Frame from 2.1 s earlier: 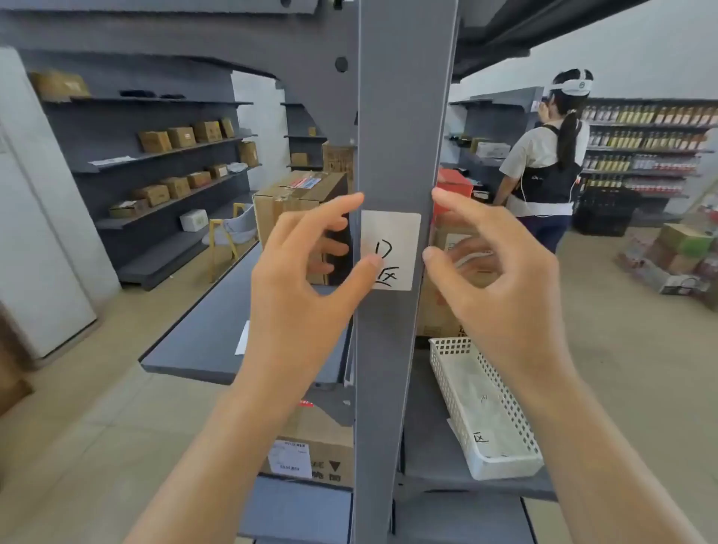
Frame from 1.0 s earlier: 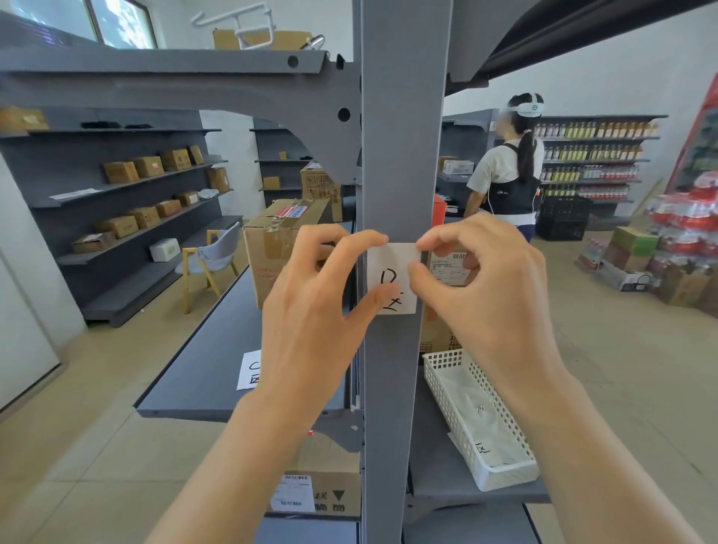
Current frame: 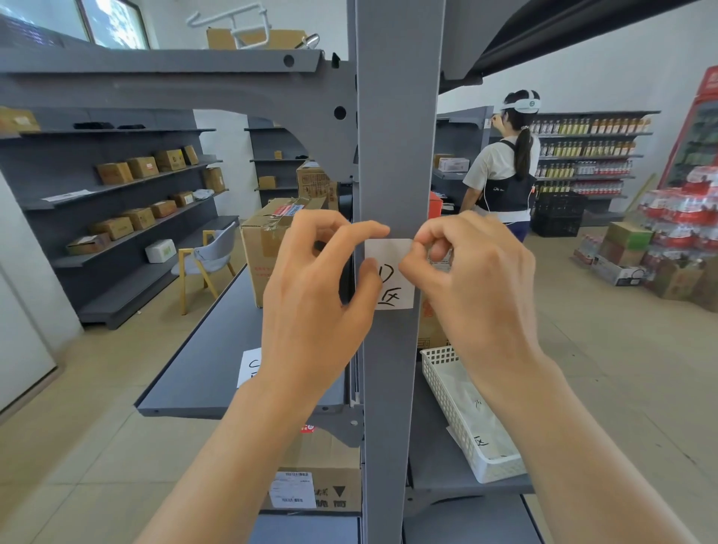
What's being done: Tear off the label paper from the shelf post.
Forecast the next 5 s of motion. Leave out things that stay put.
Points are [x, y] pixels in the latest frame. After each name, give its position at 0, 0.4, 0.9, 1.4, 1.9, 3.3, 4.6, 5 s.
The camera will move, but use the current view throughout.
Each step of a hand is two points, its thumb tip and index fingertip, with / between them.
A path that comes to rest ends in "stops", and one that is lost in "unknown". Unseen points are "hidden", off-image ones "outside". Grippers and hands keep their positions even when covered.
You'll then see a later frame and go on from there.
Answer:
white paper label marked D: [389, 274] [389, 277] [390, 285] [391, 296] [421, 280] [435, 291] [470, 298] [512, 335]
left hand: [369, 260]/[375, 227] [376, 263]/[375, 239] [371, 258]/[372, 256] [374, 287]/[377, 268] [393, 308]/[363, 218] [426, 273]/[435, 275] [454, 286]/[462, 265] [518, 328]/[527, 319]
right hand: [421, 255]/[420, 259] [420, 264]/[421, 261] [412, 268]/[419, 267] [415, 289]/[414, 289] [439, 256]/[454, 234] [438, 285]/[445, 264] [480, 294]/[458, 269] [509, 324]/[509, 328]

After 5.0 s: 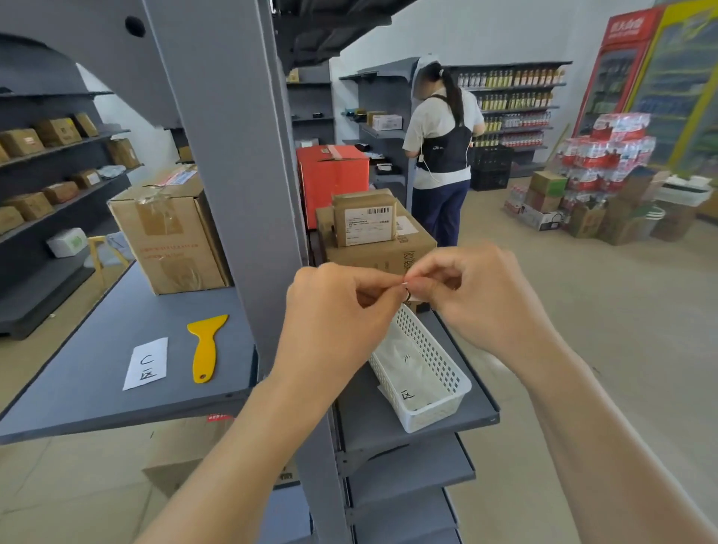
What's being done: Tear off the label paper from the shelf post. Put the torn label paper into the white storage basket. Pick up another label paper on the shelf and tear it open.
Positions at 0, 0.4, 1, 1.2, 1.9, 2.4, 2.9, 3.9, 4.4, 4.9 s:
white paper label marked D: [406, 292] [414, 329] hidden hidden hidden hidden hidden hidden hidden hidden
white paper label marked C: [146, 363] [146, 363] [146, 363] [146, 363] [144, 373] [78, 381] outside outside [11, 323] [1, 328]
left hand: [407, 284]/[415, 273] [392, 321]/[399, 306] [345, 337]/[355, 336] [168, 332]/[181, 334] [144, 400]/[144, 360] [8, 403]/[50, 359] outside outside outside outside
right hand: [404, 280]/[403, 285] [418, 319]/[416, 324] [382, 259]/[365, 259] [282, 258]/[257, 266] [139, 330]/[123, 343] [74, 334]/[64, 368] outside [4, 332]/outside outside outside

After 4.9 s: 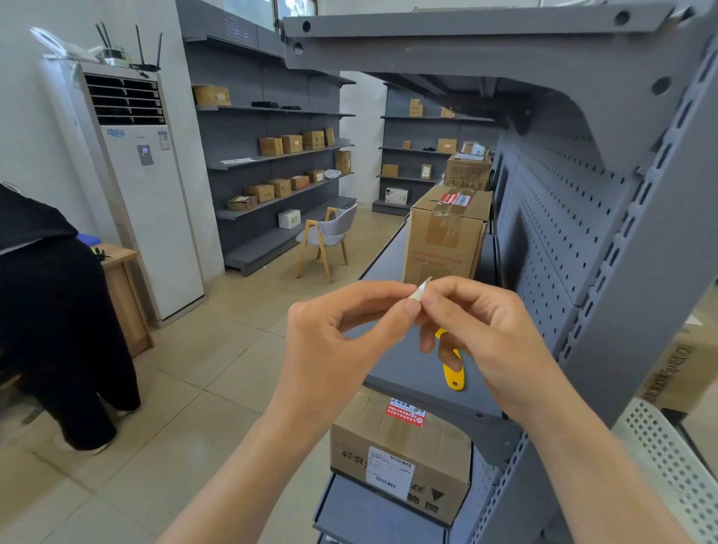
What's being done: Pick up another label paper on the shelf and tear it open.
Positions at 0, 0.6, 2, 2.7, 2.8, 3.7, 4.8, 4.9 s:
white paper label marked C: [418, 294] [415, 301] [403, 332] [400, 338] [401, 339] [391, 341] [402, 344] [397, 339]
left hand: [406, 305]/[413, 286] [410, 312]/[416, 290] [403, 298]/[404, 290] [397, 301]/[401, 302] [395, 298]/[399, 300] [403, 301]/[391, 261] [415, 302]/[418, 289] [421, 314]/[429, 288]
right hand: [422, 294]/[408, 307] [420, 307]/[411, 315] [418, 297]/[406, 308] [413, 306]/[404, 316] [413, 305]/[404, 318] [429, 312]/[407, 312] [424, 317]/[419, 326] [430, 308]/[420, 319]

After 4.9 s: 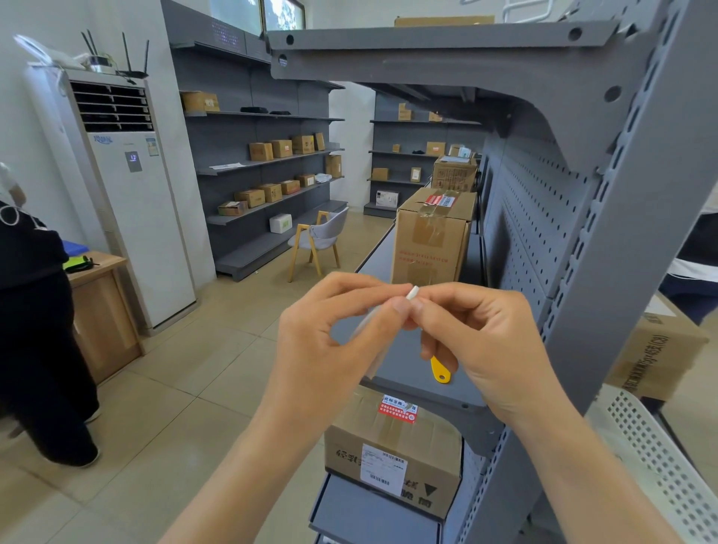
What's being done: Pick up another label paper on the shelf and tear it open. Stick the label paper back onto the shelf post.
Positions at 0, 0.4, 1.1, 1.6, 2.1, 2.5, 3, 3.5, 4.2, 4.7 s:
white paper label marked C: [381, 331] [404, 302] [408, 307] [390, 354] [411, 308] [393, 276] [547, 313] outside outside [666, 372]
translucent label backing sheet: hidden hidden hidden [404, 305] [433, 291] [474, 291] outside hidden hidden hidden
left hand: [402, 306]/[409, 283] [392, 306]/[405, 289] [395, 307]/[408, 298] [383, 300]/[404, 308] [384, 281]/[401, 291] [370, 269]/[381, 266] [518, 299]/[543, 327] [706, 389]/outside outside [689, 333]/[698, 283]
right hand: [411, 302]/[401, 311] [406, 310]/[393, 317] [406, 313]/[399, 320] [410, 314]/[400, 321] [451, 304]/[444, 311] [514, 298]/[509, 311] outside [694, 463]/[702, 480] outside outside/[701, 355]

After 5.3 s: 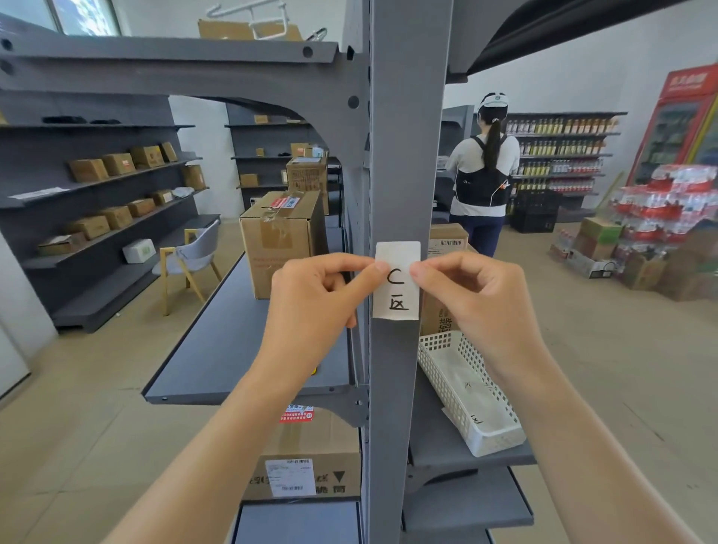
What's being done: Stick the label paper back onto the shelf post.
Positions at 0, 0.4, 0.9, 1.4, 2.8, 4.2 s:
left hand: [380, 261]/[385, 265] [398, 270]/[387, 275] [397, 262]/[384, 275] [387, 261]/[357, 281] [394, 274]/[366, 240] [390, 305]/[366, 241]
right hand: [416, 269]/[415, 271] [420, 271]/[419, 274] [415, 268]/[417, 273] [414, 264]/[448, 276] [399, 268]/[428, 240] [402, 302]/[431, 238]

